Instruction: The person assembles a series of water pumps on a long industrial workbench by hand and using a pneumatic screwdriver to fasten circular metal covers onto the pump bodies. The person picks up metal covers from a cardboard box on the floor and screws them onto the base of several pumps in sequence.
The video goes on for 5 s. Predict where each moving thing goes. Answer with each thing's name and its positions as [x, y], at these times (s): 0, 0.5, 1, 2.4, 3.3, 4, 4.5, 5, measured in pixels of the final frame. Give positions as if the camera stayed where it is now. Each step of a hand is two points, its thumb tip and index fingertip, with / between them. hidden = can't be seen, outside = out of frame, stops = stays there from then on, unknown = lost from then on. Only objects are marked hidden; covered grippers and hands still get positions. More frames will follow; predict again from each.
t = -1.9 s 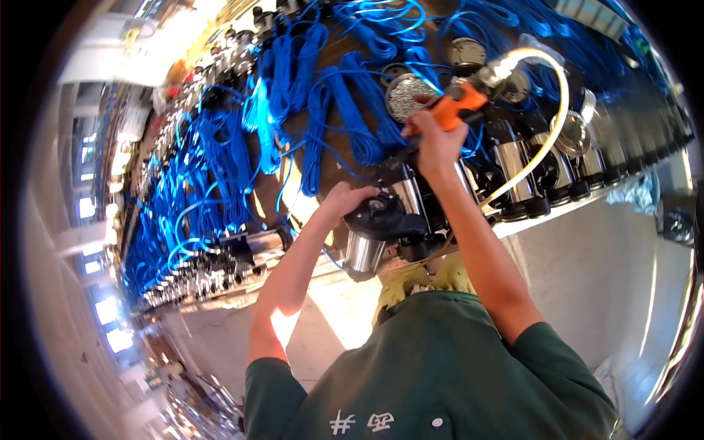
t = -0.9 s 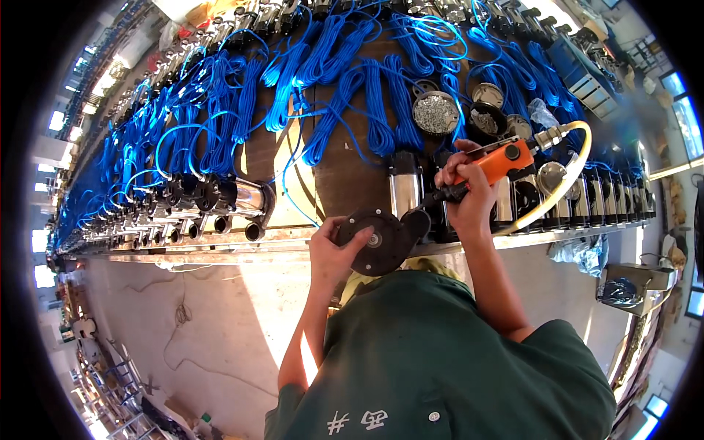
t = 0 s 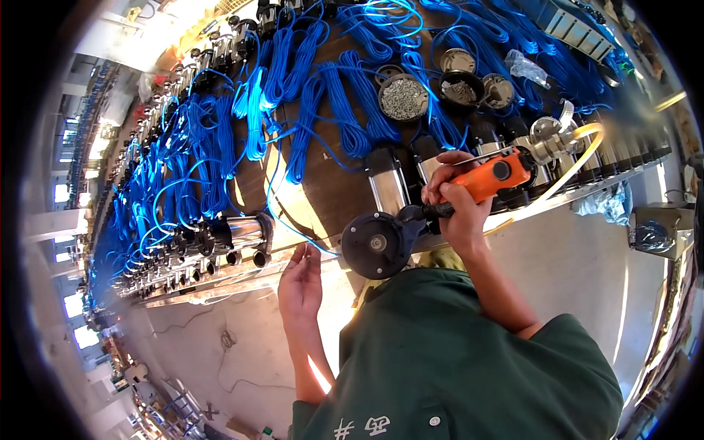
orange pneumatic screwdriver: [487, 180] [507, 221] [499, 232] [490, 238] [468, 247] [440, 253] [424, 241] [412, 252]
handful of small screws: [306, 253] [375, 258] [378, 258] hidden hidden [361, 262] hidden hidden
left hand: [302, 256]/[303, 243] [361, 246]/[379, 243] [366, 247]/[383, 241] [398, 270]/[404, 254] [339, 266]/[345, 256] [346, 261]/[355, 253] [331, 265]/[331, 254] [330, 261]/[335, 252]
right hand: [445, 187]/[443, 158] [464, 230]/[462, 186] [455, 236]/[458, 195] [438, 240]/[451, 216] [423, 251]/[423, 225] [391, 258]/[393, 231] [378, 249]/[373, 226] [366, 261]/[356, 246]

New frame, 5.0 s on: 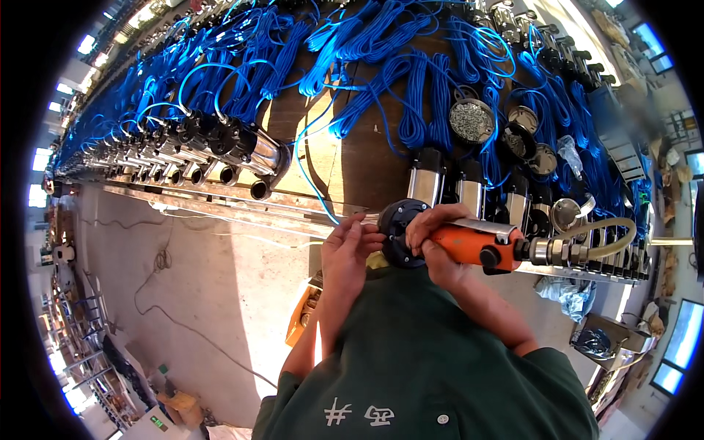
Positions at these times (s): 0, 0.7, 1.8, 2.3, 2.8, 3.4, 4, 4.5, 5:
orange pneumatic screwdriver: [475, 246] [525, 250] [517, 235] [494, 235] [533, 299] [562, 281] [542, 255] [536, 265] [537, 272]
round metal cover: hidden hidden hidden hidden [557, 166] [456, 159] [400, 235] [397, 234] [405, 233]
left hand: [356, 224]/[363, 217] [395, 234]/[402, 235] [431, 244]/[432, 220] [412, 261]/[402, 199] [548, 198]/[556, 183] [460, 163]/[466, 143] [406, 276]/[425, 249] [418, 263]/[425, 208] [443, 261]/[438, 193]
right hand: [421, 237]/[427, 218] [485, 243]/[495, 207] [483, 226]/[496, 204] [460, 228]/[466, 212] [521, 273]/[534, 258] [549, 261]/[562, 251] [519, 243]/[528, 229] [518, 253]/[525, 238] [522, 259]/[529, 247]

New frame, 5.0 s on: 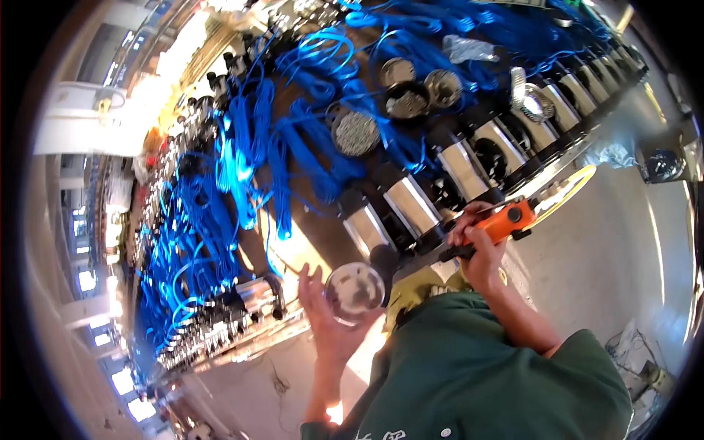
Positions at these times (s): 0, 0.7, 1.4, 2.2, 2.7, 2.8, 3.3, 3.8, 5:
orange pneumatic screwdriver: [500, 224] [557, 235] [557, 231] [563, 232] [560, 215] [540, 224] [428, 275] [436, 263] [392, 254]
handful of small screws: hidden hidden hidden [389, 106] [375, 173] [367, 211] [334, 279] [347, 273] hidden
left hand: [381, 304]/[326, 268] [353, 139]/[347, 128] [402, 104]/[400, 103] [389, 95]/[395, 97] [370, 161]/[379, 165] [360, 204]/[373, 210] [323, 280]/[336, 271] [335, 267]/[348, 271] [320, 310]/[317, 302]
right hand: [471, 229]/[471, 208] [538, 229]/[538, 214] [535, 228]/[535, 214] [545, 227]/[544, 214] [527, 211]/[528, 182] [497, 222]/[504, 184] [381, 277]/[372, 236] [390, 268]/[382, 231] [353, 266]/[338, 240]

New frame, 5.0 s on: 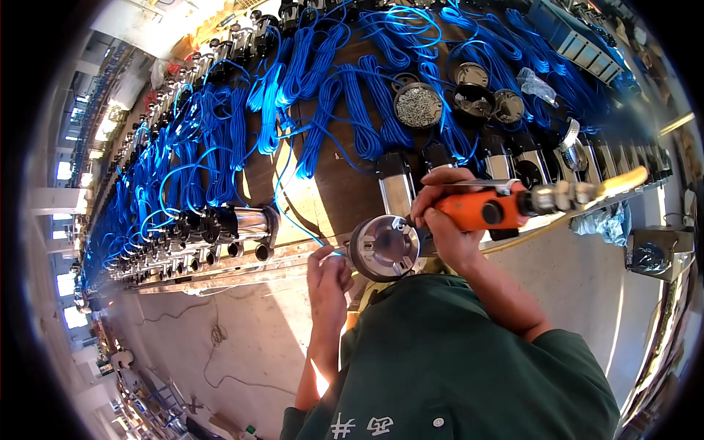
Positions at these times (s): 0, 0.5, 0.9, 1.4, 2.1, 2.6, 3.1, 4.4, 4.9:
orange pneumatic screwdriver: [477, 210] [481, 227] [472, 227] [437, 227] [475, 225] [495, 240] [474, 258] [495, 169] [495, 169]
steel and black water pump: [380, 249] [380, 249] [380, 249] [380, 249] [380, 249] [380, 249] [384, 246] [307, 195] [275, 213]
handful of small screws: hidden [361, 257] [368, 243] [369, 245] [369, 248] hidden hidden hidden hidden
left hand: [338, 255]/[334, 246] [345, 254]/[363, 253] [351, 245]/[367, 246] [322, 251]/[326, 240] [357, 248]/[369, 245] [401, 278]/[405, 260] [404, 285]/[392, 245] [317, 299]/[280, 288] [320, 281]/[315, 277]
right hand: [427, 211]/[431, 178] [429, 239]/[424, 193] [414, 233]/[416, 195] [385, 235]/[383, 221] [422, 234]/[422, 191] [446, 252]/[453, 219] [424, 264]/[425, 248] [297, 199]/[300, 184] [294, 232]/[288, 189]

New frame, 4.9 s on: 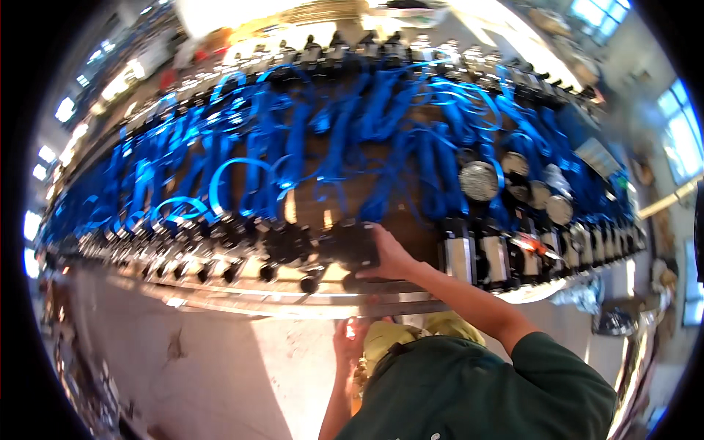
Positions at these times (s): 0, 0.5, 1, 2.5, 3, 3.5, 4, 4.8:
steel and black water pump: [459, 255] [462, 255] [506, 314] [509, 293] [508, 294] [509, 294] [505, 295] [503, 298]
black round pump cover: hidden hidden hidden [485, 273] [503, 296] stops
left hand: [366, 325]/[357, 320] [395, 290]/[397, 292] [404, 277]/[411, 282] [490, 293]/[486, 265] [509, 314]/[507, 280] [514, 310]/[500, 285] [518, 315]/[506, 282] [462, 180]/[464, 179]
right hand: [366, 272]/[371, 229] [457, 293]/[462, 285] [537, 286]/[535, 291] [583, 266]/[587, 260] [526, 288]/[522, 277] [524, 291]/[521, 281] [522, 291]/[518, 283] [512, 235]/[509, 242]

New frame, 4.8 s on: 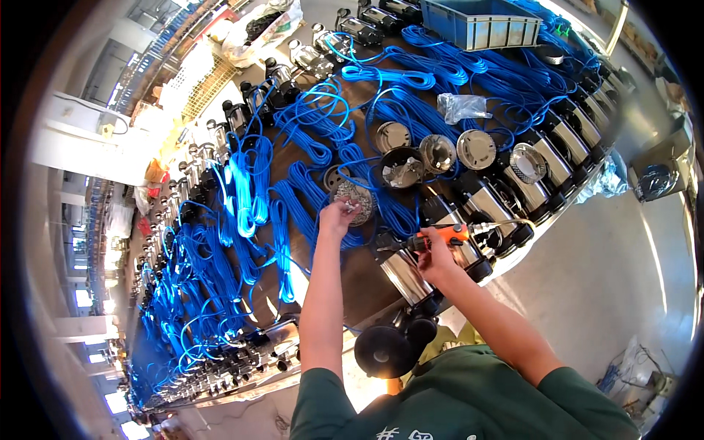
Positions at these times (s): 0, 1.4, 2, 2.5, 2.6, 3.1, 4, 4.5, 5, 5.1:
orange pneumatic screwdriver: [443, 235] [491, 302] [417, 330] [420, 342] [424, 324] [416, 300] [398, 336] [377, 375] [400, 365] [407, 367]
handful of small screws: [350, 207] [337, 253] [341, 318] [350, 322] [361, 321] [361, 342] [362, 366] [366, 376] [385, 372] [391, 366]
left hand: [348, 201]/[352, 196] [324, 253]/[330, 240] [327, 323]/[333, 308] [338, 324]/[349, 321] [350, 322]/[361, 318] [367, 349]/[369, 350] [354, 363]/[357, 354] [355, 382]/[359, 379] [379, 373]/[384, 369] [398, 374]/[390, 363]
right hand: [426, 228]/[427, 238] [429, 314]/[445, 268] [358, 350]/[344, 316] [363, 359]/[350, 337] [369, 340]/[359, 321] [378, 324]/[362, 302] [360, 356]/[342, 337] [349, 397]/[324, 382] [370, 389]/[350, 374] [378, 387]/[359, 379]

